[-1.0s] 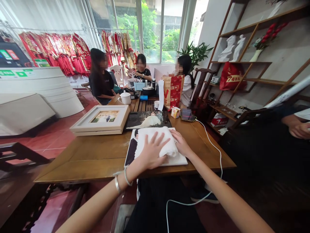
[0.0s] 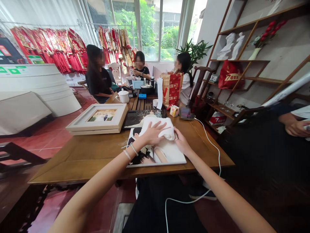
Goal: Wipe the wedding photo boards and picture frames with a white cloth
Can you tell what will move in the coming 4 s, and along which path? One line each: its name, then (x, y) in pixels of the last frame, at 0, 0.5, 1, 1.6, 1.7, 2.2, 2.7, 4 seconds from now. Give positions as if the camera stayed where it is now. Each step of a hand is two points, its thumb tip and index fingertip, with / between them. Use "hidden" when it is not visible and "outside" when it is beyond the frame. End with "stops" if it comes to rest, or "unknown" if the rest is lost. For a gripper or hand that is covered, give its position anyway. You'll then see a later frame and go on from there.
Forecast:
white cloth: (157, 129) (159, 153) (148, 144) (137, 139) (135, 147) (138, 143) (140, 131) (138, 131)
left hand: (165, 137)/(171, 128) (171, 173)/(175, 148) (157, 155)/(163, 139) (146, 148)/(152, 135) (146, 159)/(153, 142) (147, 155)/(155, 140) (148, 139)/(153, 128) (146, 137)/(150, 126)
right hand: (172, 137)/(171, 126) (171, 140)/(167, 130) (168, 139)/(165, 134) (169, 139)/(165, 134) (169, 139)/(165, 134) (169, 139)/(165, 134) (168, 138)/(166, 131) (168, 139)/(166, 132)

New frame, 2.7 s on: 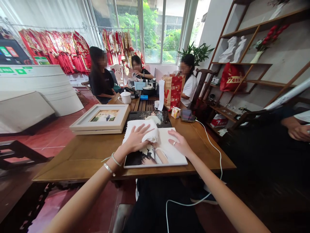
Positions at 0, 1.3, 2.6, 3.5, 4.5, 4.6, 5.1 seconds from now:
white cloth: (141, 132) (139, 132) (150, 138) (154, 136) (164, 158) (165, 163) (143, 135)
left hand: (149, 140)/(154, 129) (148, 138)/(151, 127) (160, 148)/(164, 135) (162, 147)/(168, 135) (176, 181)/(183, 160) (180, 189)/(185, 165) (152, 144)/(157, 134)
right hand: (169, 139)/(167, 132) (169, 140)/(166, 133) (169, 140)/(166, 132) (172, 142)/(166, 132) (175, 134)/(172, 132) (173, 135)/(172, 132) (169, 139)/(169, 133)

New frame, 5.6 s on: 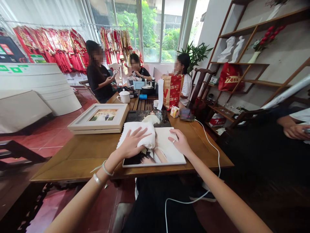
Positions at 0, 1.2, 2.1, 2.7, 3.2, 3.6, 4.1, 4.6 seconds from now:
white cloth: (137, 136) (139, 132) (140, 165) (140, 134) (138, 162) (141, 144) (149, 135) (151, 155)
left hand: (145, 145)/(152, 134) (146, 140)/(151, 130) (152, 187)/(162, 162) (149, 142)/(153, 132) (150, 184)/(156, 158) (150, 155)/(157, 142) (158, 144)/(163, 134) (159, 172)/(168, 153)

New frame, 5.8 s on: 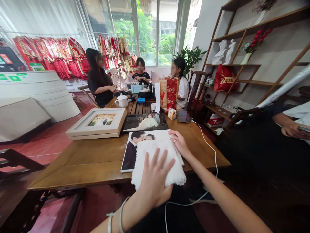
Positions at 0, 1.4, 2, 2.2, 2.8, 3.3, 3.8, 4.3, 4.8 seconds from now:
white cloth: (158, 162) (135, 144) (145, 152) (144, 139) (151, 148) (140, 146) (138, 132) (136, 162) (140, 135)
left hand: (170, 183)/(176, 160) (143, 157)/(150, 142) (152, 169)/(161, 150) (153, 148)/(158, 136) (158, 166)/(167, 150) (149, 159)/(155, 143) (145, 138)/(149, 130) (147, 181)/(155, 161) (148, 144)/(151, 132)

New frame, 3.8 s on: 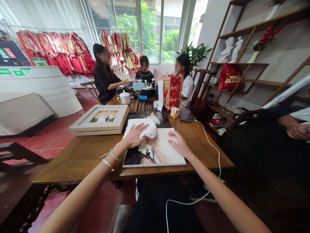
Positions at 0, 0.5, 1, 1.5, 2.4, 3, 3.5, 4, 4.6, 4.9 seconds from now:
white cloth: (140, 130) (138, 159) (142, 133) (141, 135) (156, 130) (161, 153) (148, 144) (137, 136) (137, 147) (140, 130)
left hand: (147, 136)/(151, 127) (148, 179)/(158, 159) (150, 142)/(153, 130) (149, 145)/(153, 135) (160, 141)/(166, 128) (171, 173)/(172, 147) (158, 157)/(158, 138) (145, 143)/(147, 131) (146, 158)/(151, 143) (147, 135)/(150, 126)
right hand: (169, 141)/(169, 135) (169, 140)/(168, 135) (169, 141)/(167, 135) (169, 141)/(168, 135) (171, 141)/(171, 128) (175, 140)/(170, 132) (169, 140)/(167, 135) stops

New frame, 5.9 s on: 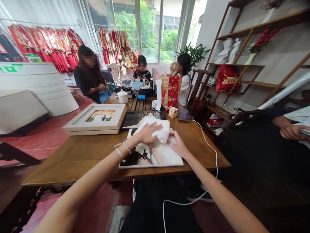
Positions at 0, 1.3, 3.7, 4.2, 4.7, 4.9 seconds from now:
white cloth: (153, 129) (125, 156) (87, 157) stops
white wedding photo board with couple close-up: (152, 147) (152, 147) (143, 133) (177, 158) (162, 137) (159, 142)
left hand: (156, 139)/(163, 127) (129, 173)/(139, 149) unknown
right hand: (167, 141)/(168, 136) (167, 141)/(168, 134) (155, 125)/(150, 130) unknown

